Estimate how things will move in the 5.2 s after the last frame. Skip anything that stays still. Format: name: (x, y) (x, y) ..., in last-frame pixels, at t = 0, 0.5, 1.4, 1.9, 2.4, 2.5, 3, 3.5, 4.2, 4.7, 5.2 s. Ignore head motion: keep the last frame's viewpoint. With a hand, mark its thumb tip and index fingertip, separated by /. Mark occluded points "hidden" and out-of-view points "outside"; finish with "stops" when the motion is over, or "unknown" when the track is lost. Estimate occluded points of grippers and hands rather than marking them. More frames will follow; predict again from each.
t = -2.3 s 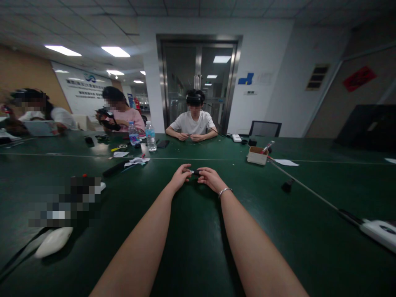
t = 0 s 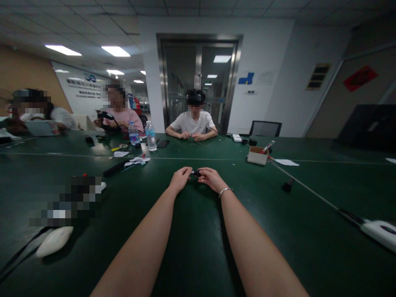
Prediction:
left hand: (191, 169)/(193, 171) (192, 169)/(192, 170) (193, 170)/(192, 171) (192, 169)/(192, 171) (193, 171)/(192, 172) (193, 170)/(192, 172) (193, 169)/(190, 175) stops

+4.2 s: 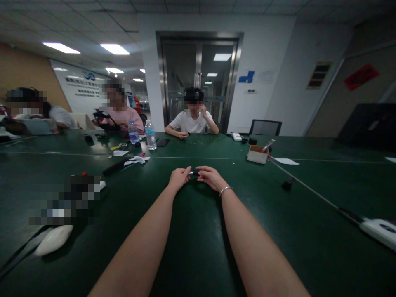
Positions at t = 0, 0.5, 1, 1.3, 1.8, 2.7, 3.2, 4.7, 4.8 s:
left hand: (191, 166)/(189, 178) (191, 167)/(190, 177) (192, 167)/(190, 175) (192, 170)/(192, 171) (193, 171)/(192, 167) (193, 171)/(196, 169) (192, 170)/(191, 168) stops
right hand: (198, 173)/(197, 168) (198, 172)/(197, 169) (198, 170)/(198, 170) (198, 169)/(198, 171) (198, 168)/(198, 171) (192, 179)/(193, 176) stops

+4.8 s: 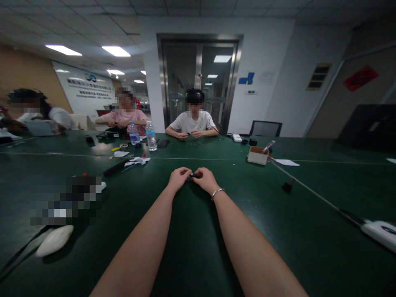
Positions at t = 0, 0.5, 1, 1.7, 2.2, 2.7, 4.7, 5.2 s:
small black charger plug: (196, 175) (195, 175) (195, 175) (195, 175) (195, 175) (195, 175) hidden (112, 176)
small black charger plug: (287, 187) (287, 187) (287, 187) (287, 187) (287, 187) (287, 187) (287, 187) (259, 178)
left hand: (192, 171)/(192, 171) (190, 171)/(193, 170) (191, 171)/(191, 173) (191, 172)/(194, 170) (191, 172)/(193, 170) (191, 171)/(191, 171) (146, 168)/(142, 172) (121, 176)/(114, 175)

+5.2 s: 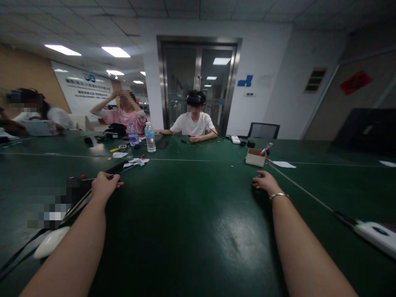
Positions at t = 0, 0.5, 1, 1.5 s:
small black charger plug: (256, 180) (204, 175) (196, 174) (194, 178)
left hand: (120, 177)/(113, 176) (123, 176)/(112, 175) (190, 172)/(193, 165) (191, 173)/(191, 173)
right hand: (252, 179)/(255, 172) (201, 180)/(201, 175) (192, 178)/(193, 175) (192, 181)/(192, 176)

